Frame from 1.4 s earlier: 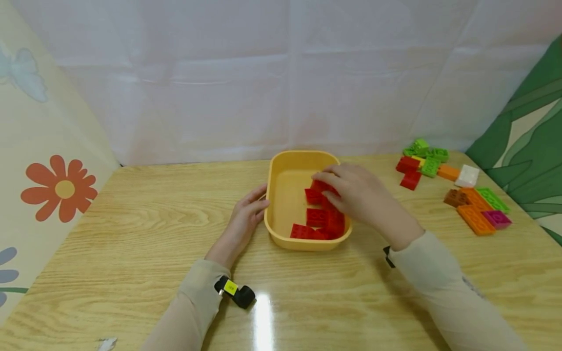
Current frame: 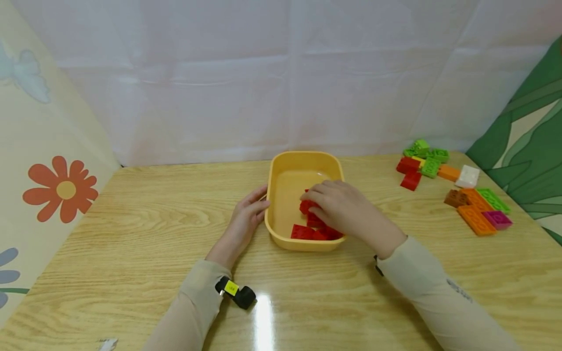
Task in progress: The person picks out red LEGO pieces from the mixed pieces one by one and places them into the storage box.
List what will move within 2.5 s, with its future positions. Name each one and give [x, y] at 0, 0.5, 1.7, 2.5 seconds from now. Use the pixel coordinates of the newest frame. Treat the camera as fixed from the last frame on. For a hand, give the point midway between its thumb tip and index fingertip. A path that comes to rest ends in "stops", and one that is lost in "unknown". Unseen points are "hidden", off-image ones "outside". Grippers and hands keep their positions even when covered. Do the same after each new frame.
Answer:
long red LEGO brick: [307, 207] [292, 204] stops
right hand: [317, 208] [317, 207] [335, 188] [373, 167]

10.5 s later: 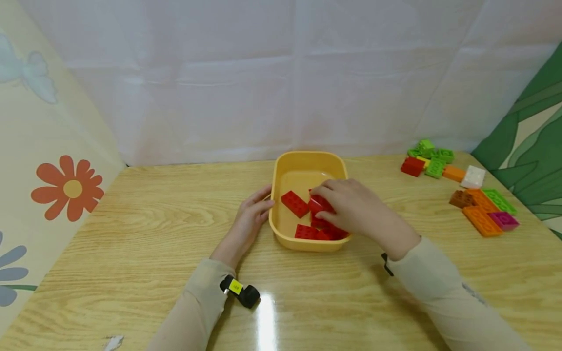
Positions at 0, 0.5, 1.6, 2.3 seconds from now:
small red LEGO brick: [320, 204] [319, 206] [317, 196] [319, 192]
right hand: [325, 207] [326, 208] [325, 201] [356, 175]

